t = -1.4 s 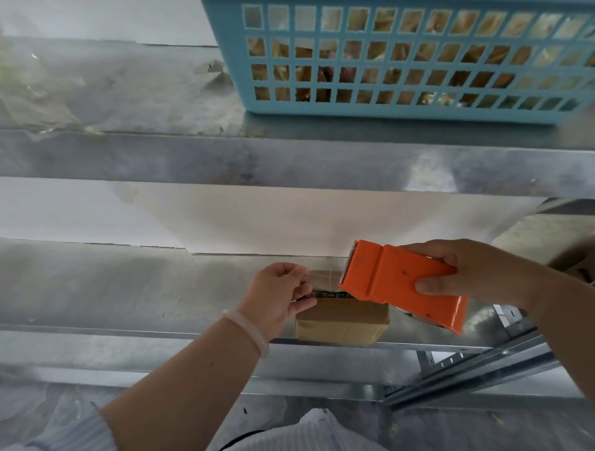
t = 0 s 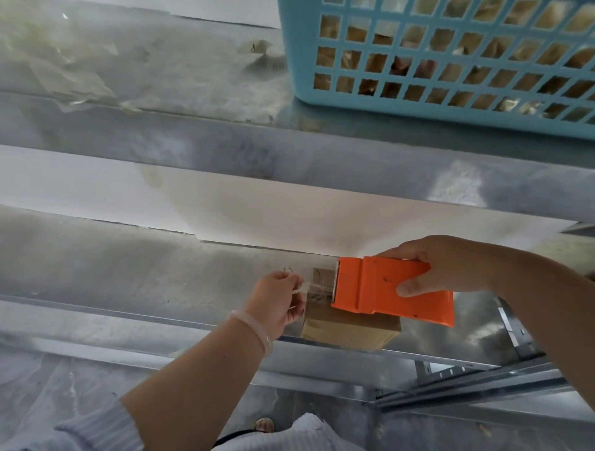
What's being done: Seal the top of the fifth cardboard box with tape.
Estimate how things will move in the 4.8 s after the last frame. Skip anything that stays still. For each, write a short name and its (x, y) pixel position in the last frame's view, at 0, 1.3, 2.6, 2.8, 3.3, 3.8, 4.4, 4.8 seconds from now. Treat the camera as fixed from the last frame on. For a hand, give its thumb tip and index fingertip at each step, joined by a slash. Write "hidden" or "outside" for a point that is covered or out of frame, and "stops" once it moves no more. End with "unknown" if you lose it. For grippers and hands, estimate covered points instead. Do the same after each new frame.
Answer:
small brown cardboard box: (349, 321) (350, 320) (356, 311) (339, 308) (309, 302) (312, 302) (314, 304) (320, 306)
orange tape dispenser with tape roll: (390, 289) (390, 290) (442, 308) (426, 307) (404, 305) (429, 316) (437, 324) (411, 324)
left hand: (292, 279)/(302, 283) (319, 266)/(324, 259) (357, 329)/(355, 270) (339, 324)/(338, 270) (305, 313)/(308, 265) (305, 315)/(311, 265) (308, 314)/(312, 266) (339, 309)/(326, 264)
right hand: (385, 293)/(371, 255) (388, 293)/(382, 259) (454, 311)/(438, 289) (437, 310)/(421, 288) (413, 309)/(399, 286) (432, 319)/(421, 295) (438, 330)/(427, 307) (404, 328)/(397, 310)

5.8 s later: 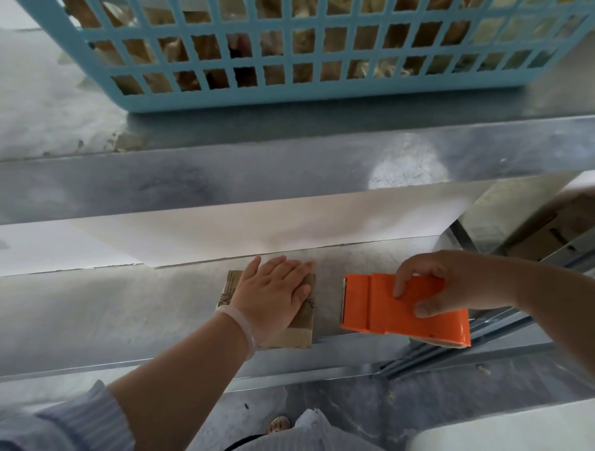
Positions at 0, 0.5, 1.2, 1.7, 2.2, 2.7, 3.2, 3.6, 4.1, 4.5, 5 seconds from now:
small brown cardboard box: (270, 309) (268, 308) (266, 307) (266, 307) (272, 309) (263, 306) (252, 306) (256, 309) (246, 307) (248, 303) (257, 281)
orange tape dispenser with tape roll: (404, 309) (366, 321) (382, 259) (382, 286) (374, 288) stops
left hand: (304, 284)/(313, 254) (307, 284)/(313, 261) (305, 285)/(307, 267) (306, 283)/(303, 261) (272, 266)/(274, 242) (257, 280)/(225, 249) (241, 283)/(242, 251) (254, 318)/(259, 288) (244, 314)/(245, 272) (259, 343)/(258, 301) (299, 319)/(281, 276)
right hand: (406, 316)/(392, 295) (346, 322)/(340, 304) (381, 287)/(365, 232) (361, 337)/(364, 295) (359, 324)/(368, 279) (300, 278)/(303, 278) (294, 282)/(309, 250) (279, 320)/(286, 287) (280, 310)/(303, 265) (292, 285)/(295, 262) (381, 292)/(413, 241)

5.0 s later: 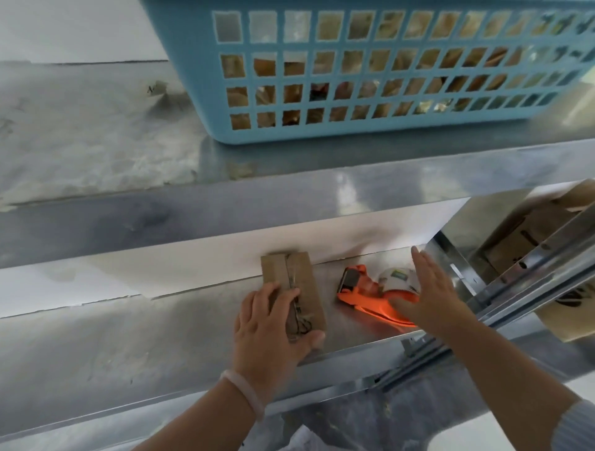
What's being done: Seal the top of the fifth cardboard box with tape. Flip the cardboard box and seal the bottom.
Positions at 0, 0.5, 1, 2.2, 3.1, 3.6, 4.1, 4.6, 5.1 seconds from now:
small brown cardboard box: (292, 298) (333, 308) stops
orange tape dispenser with tape roll: (381, 295) (388, 304) (410, 286) (430, 294) (450, 317) (463, 321) (433, 316) (393, 334) (398, 323)
left hand: (321, 334)/(296, 293) (381, 323)/(384, 301) (414, 284)/(403, 290) (373, 268)/(381, 268) (402, 295)/(404, 285) (398, 309)/(401, 302) (400, 301)/(397, 292) (305, 284)/(315, 298) (260, 302)/(271, 311)
right hand: (389, 300)/(412, 250) (393, 323)/(411, 284) (405, 336)/(416, 299) (442, 339)/(423, 270) (450, 336)/(455, 320) (450, 340)/(460, 326) (436, 336)/(430, 313) (417, 362)/(390, 294) (418, 336)/(378, 285)

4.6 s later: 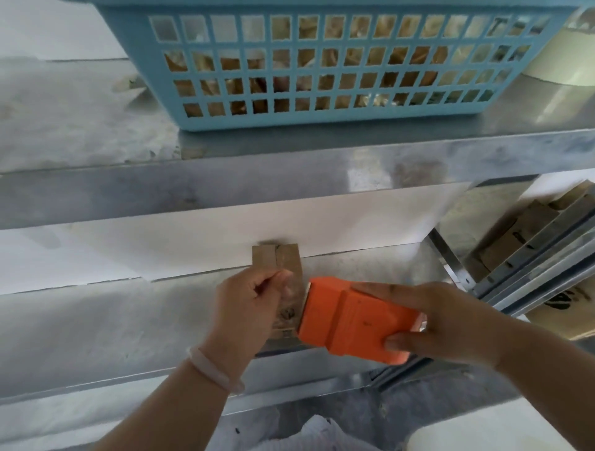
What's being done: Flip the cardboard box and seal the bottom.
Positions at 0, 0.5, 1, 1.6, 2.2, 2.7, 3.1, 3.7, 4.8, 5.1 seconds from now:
orange tape dispenser with tape roll: (358, 319) (369, 311) (354, 313) (353, 316) (374, 317) (352, 333) (356, 326) (388, 272) (364, 274) (364, 274)
left hand: (283, 271)/(290, 285) (243, 287)/(252, 296) (243, 301)/(251, 303) (300, 295)/(299, 274) (299, 301)/(301, 273) (301, 301)/(298, 274) (301, 299)/(298, 274) (300, 302)/(301, 274) (284, 293)/(251, 266) (270, 291)/(250, 266)
right hand: (383, 348)/(358, 282) (390, 325)/(353, 276) (373, 325)/(342, 278) (371, 326)/(343, 281) (382, 329)/(353, 295) (342, 332)/(320, 286) (357, 334)/(344, 288) (398, 301)/(375, 266) (285, 290)/(291, 277) (298, 291)/(288, 288)

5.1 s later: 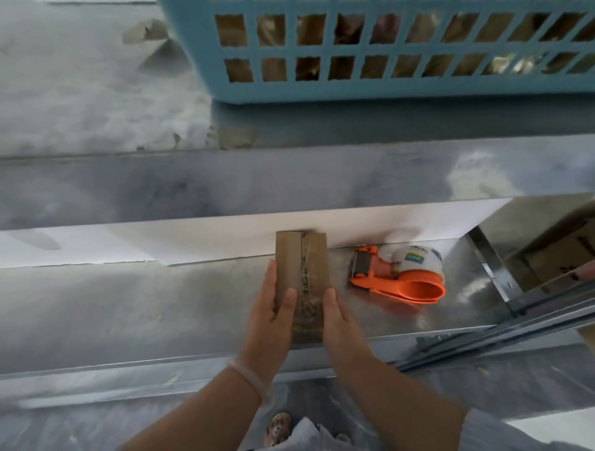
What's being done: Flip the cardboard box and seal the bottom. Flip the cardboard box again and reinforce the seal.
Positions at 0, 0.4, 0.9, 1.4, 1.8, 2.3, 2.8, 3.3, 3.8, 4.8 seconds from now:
small brown cardboard box: (302, 282) (299, 281) (300, 279) (305, 292) (298, 298) (298, 300) (317, 289) (324, 288) (344, 309) (344, 309)
orange tape dispenser with tape roll: (400, 274) (400, 274) (400, 274) (400, 274) (400, 274) (400, 274) (400, 274) (399, 286) (439, 282) (440, 299)
left hand: (297, 288)/(276, 257) (300, 313)/(291, 267) (292, 308)/(294, 268) (288, 311)/(285, 277) (283, 314)/(283, 280) (298, 336)/(294, 286) (320, 326)/(306, 288) (318, 322)/(306, 282) (444, 284)/(443, 304) (382, 249)/(397, 255)
right hand: (326, 288)/(314, 282) (310, 312)/(320, 266) (320, 302)/(333, 264) (351, 293)/(339, 276) (332, 284)/(347, 259) (320, 273)/(314, 245) (424, 288)/(426, 232) (411, 307)/(425, 267) (430, 325)/(462, 296) (474, 340)/(443, 264)

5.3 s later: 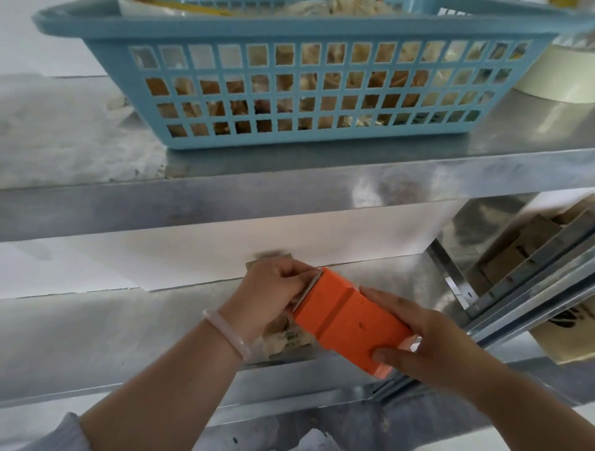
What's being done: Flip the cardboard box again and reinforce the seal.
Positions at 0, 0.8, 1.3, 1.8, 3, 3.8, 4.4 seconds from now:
small brown cardboard box: (281, 321) (281, 321) (281, 321) (281, 321) (277, 291) (279, 289) (283, 288)
orange tape dispenser with tape roll: (351, 321) (377, 323) (362, 330) (374, 323) (354, 319) (380, 319) (369, 324)
left hand: (315, 271)/(325, 278) (311, 323)/(323, 315) (252, 302)/(258, 300) (247, 328)/(249, 325) (297, 314)/(297, 291) (292, 320)/(294, 293) (293, 318)/(295, 292)
right hand: (370, 356)/(367, 286) (383, 334)/(368, 324) (383, 354)/(358, 304) (399, 341)/(366, 288) (373, 334)/(346, 286) (393, 331)/(360, 286) (364, 334)/(336, 285)

